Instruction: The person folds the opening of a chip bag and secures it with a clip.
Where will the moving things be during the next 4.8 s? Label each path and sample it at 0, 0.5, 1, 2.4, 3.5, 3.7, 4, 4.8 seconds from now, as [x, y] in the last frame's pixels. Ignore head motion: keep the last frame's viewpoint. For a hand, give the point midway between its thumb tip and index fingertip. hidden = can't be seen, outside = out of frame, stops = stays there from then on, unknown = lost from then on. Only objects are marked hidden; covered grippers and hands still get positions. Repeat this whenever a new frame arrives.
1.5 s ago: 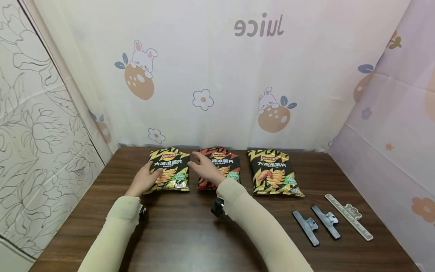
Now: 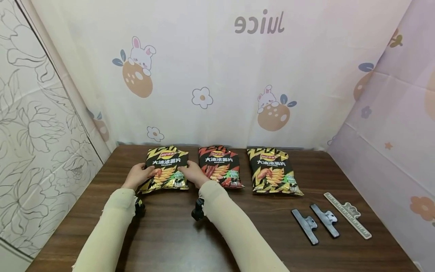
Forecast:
yellow and black chip bag: [167, 168] [166, 169] [167, 170] [169, 173] [180, 179] [184, 180] [189, 181] [204, 184]
left hand: [154, 166] [153, 166] [153, 165] [156, 169] [169, 174] [172, 175] [177, 176] [191, 181]
right hand: [189, 164] [190, 164] [192, 164] [197, 168] [209, 172] [212, 173] [218, 174] [233, 178]

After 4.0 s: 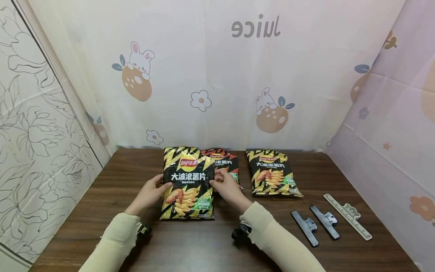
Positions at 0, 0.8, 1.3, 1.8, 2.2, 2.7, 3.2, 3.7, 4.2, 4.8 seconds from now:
yellow and black chip bag: [188, 184] [203, 187] [209, 188] [213, 188] [215, 189] [217, 191] stops
left hand: [176, 179] [190, 184] [196, 186] [199, 187] [201, 187] [204, 190] [202, 187] [196, 171] [207, 156] [223, 148]
right hand: [217, 176] [232, 181] [240, 183] [244, 181] [248, 171] stops

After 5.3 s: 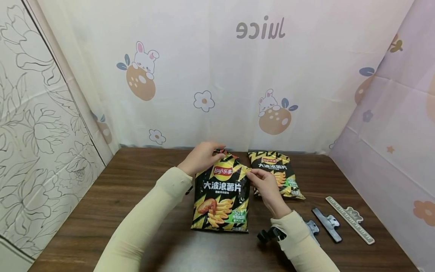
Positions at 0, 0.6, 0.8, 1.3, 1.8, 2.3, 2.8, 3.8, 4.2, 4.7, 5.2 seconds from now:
left hand: [233, 152] [232, 155] [232, 154] [232, 153] [232, 153] [231, 153] [233, 153] [237, 159] stops

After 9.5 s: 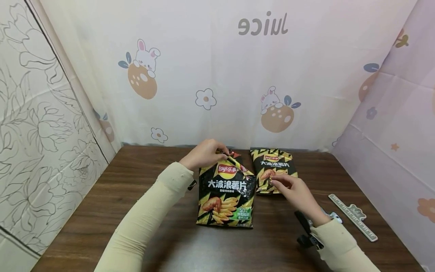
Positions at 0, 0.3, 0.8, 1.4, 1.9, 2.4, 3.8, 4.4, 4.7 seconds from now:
right hand: [279, 180] [296, 185] [315, 199] [317, 211] [318, 216] [319, 220] [317, 218] [318, 216] [316, 207]

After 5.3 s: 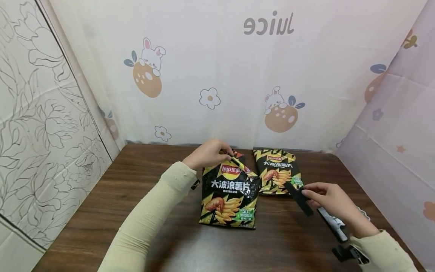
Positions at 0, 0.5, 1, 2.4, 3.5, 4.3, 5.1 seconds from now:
dark gray bag clip: [301, 199] [291, 183] [277, 173] [253, 165] [250, 162] [248, 163] [246, 165]
right hand: [311, 191] [301, 177] [287, 166] [263, 158] [260, 159] [259, 160] [256, 162]

